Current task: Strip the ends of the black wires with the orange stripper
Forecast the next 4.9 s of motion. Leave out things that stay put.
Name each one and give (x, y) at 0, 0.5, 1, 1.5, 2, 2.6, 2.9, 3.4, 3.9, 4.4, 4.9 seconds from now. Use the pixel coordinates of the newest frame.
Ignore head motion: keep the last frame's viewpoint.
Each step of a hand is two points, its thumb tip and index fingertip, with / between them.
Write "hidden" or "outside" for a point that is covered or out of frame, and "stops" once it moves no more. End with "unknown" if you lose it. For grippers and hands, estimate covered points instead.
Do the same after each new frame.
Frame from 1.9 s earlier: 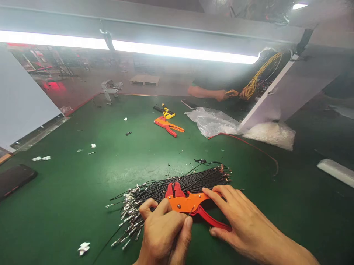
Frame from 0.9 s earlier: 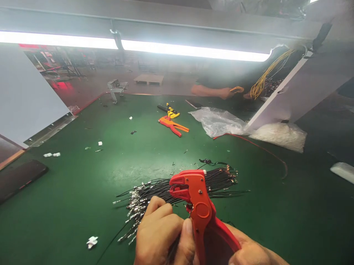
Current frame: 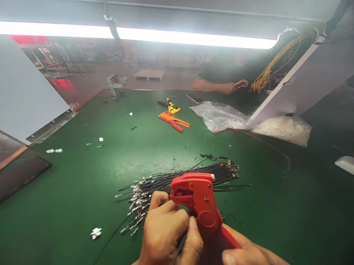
orange and red wire stripper: (206, 216) (206, 216) (209, 222) (209, 219) (209, 215) (210, 210) (223, 197) (240, 208) (234, 199) (237, 194) (234, 191)
black wire with metal terminal: (183, 240) (183, 244) hidden hidden hidden (193, 218) (183, 229) (165, 247) (169, 235) (173, 222) (163, 192)
left hand: (182, 216)/(187, 243) (183, 220)/(187, 248) (182, 223)/(185, 249) (181, 220)/(183, 247) (183, 221)/(183, 248) (182, 219)/(179, 245) (188, 217)/(193, 235) (190, 217)/(184, 242) (205, 217)/(193, 254) (201, 219)/(195, 239) (179, 193)/(182, 199)
right hand: outside/(181, 240) outside/(199, 257) outside/(192, 248) (229, 264)/(200, 259) unknown

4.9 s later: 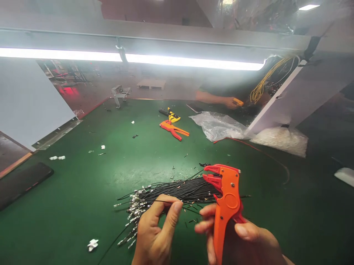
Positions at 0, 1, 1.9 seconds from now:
orange and red wire stripper: (230, 202) (218, 203) (208, 210)
black wire with metal terminal: (161, 201) (149, 181) (138, 183)
left hand: (177, 203)/(180, 209) (165, 183)/(166, 191) (155, 184)/(157, 184)
right hand: (237, 230)/(205, 213) outside/(208, 237) (234, 235)/(196, 224)

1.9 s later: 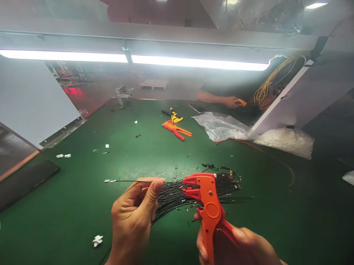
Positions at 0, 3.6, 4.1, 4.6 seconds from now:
orange and red wire stripper: (212, 210) (220, 188) (236, 205) hidden
black wire with metal terminal: (143, 181) hidden (144, 175) (150, 178)
right hand: (238, 235)/(199, 223) (231, 205)/(205, 201) (240, 244)/(214, 201) unknown

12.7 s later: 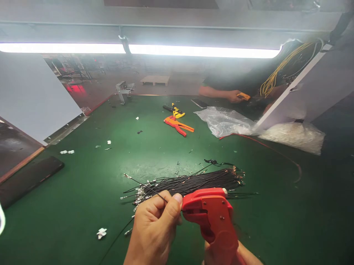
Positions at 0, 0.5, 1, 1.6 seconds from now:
orange and red wire stripper: hidden hidden (232, 206) (203, 204)
black wire with metal terminal: (157, 194) (155, 192) (144, 198) (155, 208)
left hand: (185, 190)/(172, 220) (185, 187)/(174, 219) (175, 186)/(174, 206) (190, 201)/(194, 210)

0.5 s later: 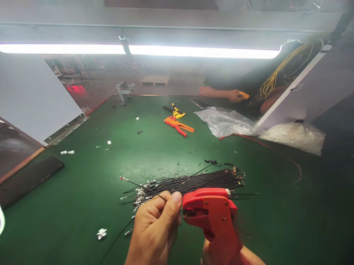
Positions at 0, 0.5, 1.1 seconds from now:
orange and red wire stripper: hidden (232, 207) (203, 205)
black wire with metal terminal: (155, 193) (144, 199) (156, 209)
left hand: (185, 188)/(174, 221) (175, 187)/(174, 207) (190, 202)/(194, 211)

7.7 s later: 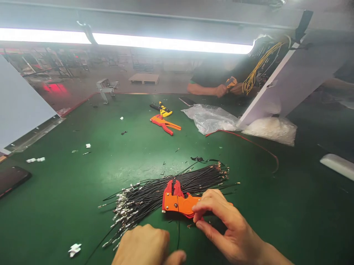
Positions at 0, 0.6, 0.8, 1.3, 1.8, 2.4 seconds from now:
orange and red wire stripper: (187, 205) (187, 205) (187, 205) (188, 205) (208, 195) (211, 204)
black wire with metal terminal: hidden hidden (181, 231) (181, 217) (174, 205) (177, 212)
right hand: (203, 219)/(195, 215) (201, 227)/(195, 227) (199, 225)/(195, 199) (208, 235)/(201, 200) (232, 222)/(206, 213) outside/(199, 235)

